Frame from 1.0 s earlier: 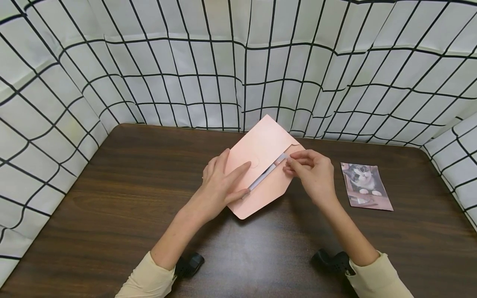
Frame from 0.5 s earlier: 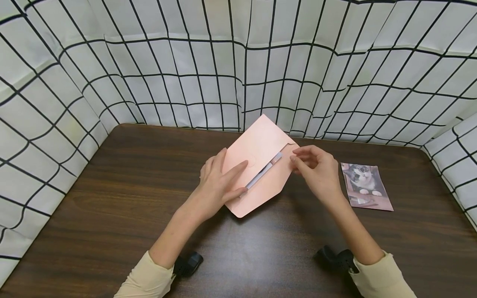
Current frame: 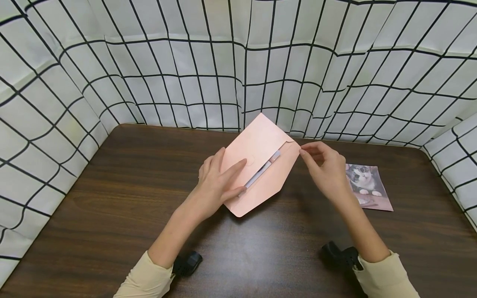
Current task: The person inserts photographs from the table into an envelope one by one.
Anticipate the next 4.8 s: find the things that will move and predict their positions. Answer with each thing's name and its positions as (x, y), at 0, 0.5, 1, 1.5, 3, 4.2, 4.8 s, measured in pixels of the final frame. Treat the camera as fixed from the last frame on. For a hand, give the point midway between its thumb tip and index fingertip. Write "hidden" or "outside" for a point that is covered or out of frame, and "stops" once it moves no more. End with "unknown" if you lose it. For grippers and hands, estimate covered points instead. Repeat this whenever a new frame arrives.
right hand: (291, 150) (300, 147) (315, 143) (330, 144) (351, 152) (364, 159) (367, 165)

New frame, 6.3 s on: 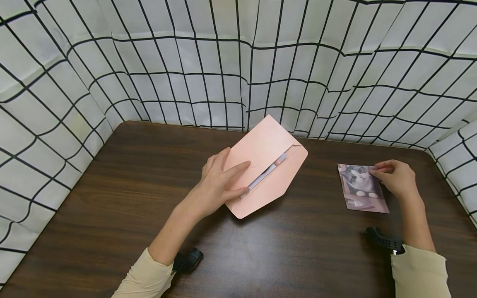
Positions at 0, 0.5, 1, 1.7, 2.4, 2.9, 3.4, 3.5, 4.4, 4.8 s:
cat photograph: (362, 188) (355, 187) (349, 186) (344, 184) (339, 181) (335, 179) (333, 177) (333, 178) (329, 174) (326, 174)
right hand: (364, 169) (359, 166) (355, 166) (352, 165) (350, 163) (349, 161) (346, 159) (346, 159) (343, 156) (342, 155)

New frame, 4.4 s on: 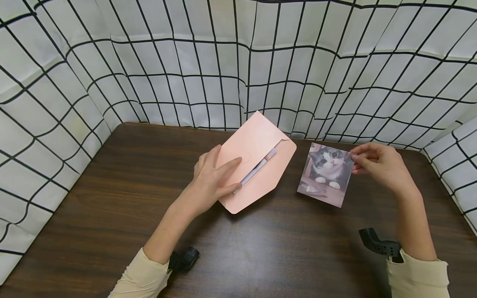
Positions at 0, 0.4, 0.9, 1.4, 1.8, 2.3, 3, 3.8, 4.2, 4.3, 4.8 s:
cat photograph: (326, 175) (323, 174) (321, 174) (317, 176) (314, 178) (307, 180) (300, 183) (291, 186) (287, 185) (286, 185) (282, 184)
right hand: (340, 156) (338, 155) (336, 155) (333, 156) (329, 157) (321, 158) (314, 161) (304, 163) (302, 163) stops

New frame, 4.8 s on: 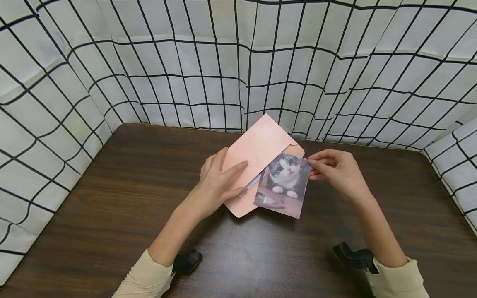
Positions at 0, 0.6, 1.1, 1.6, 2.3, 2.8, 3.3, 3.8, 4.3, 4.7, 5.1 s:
pink envelope: (259, 165) (260, 165) (260, 165) (261, 165) (263, 166) (264, 166) (264, 167) (265, 167) (267, 169) stops
cat photograph: (282, 185) (276, 182) (273, 181) (271, 180) (269, 179) (268, 179) (269, 177) (270, 177) (273, 177) stops
right hand: (299, 162) (295, 163) (291, 165) (288, 166) (284, 167) (282, 167) (281, 168) (280, 167) (282, 164) stops

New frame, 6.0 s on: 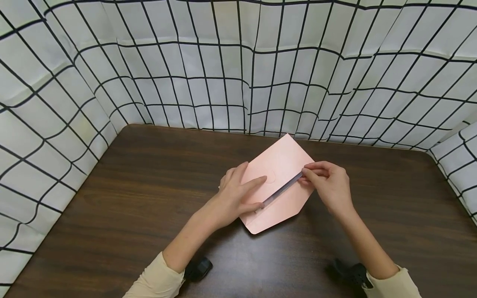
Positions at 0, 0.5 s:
pink envelope: (277, 183) (279, 200)
cat photograph: (282, 190) (285, 205)
left hand: (254, 192) (257, 204)
right hand: (293, 169) (300, 177)

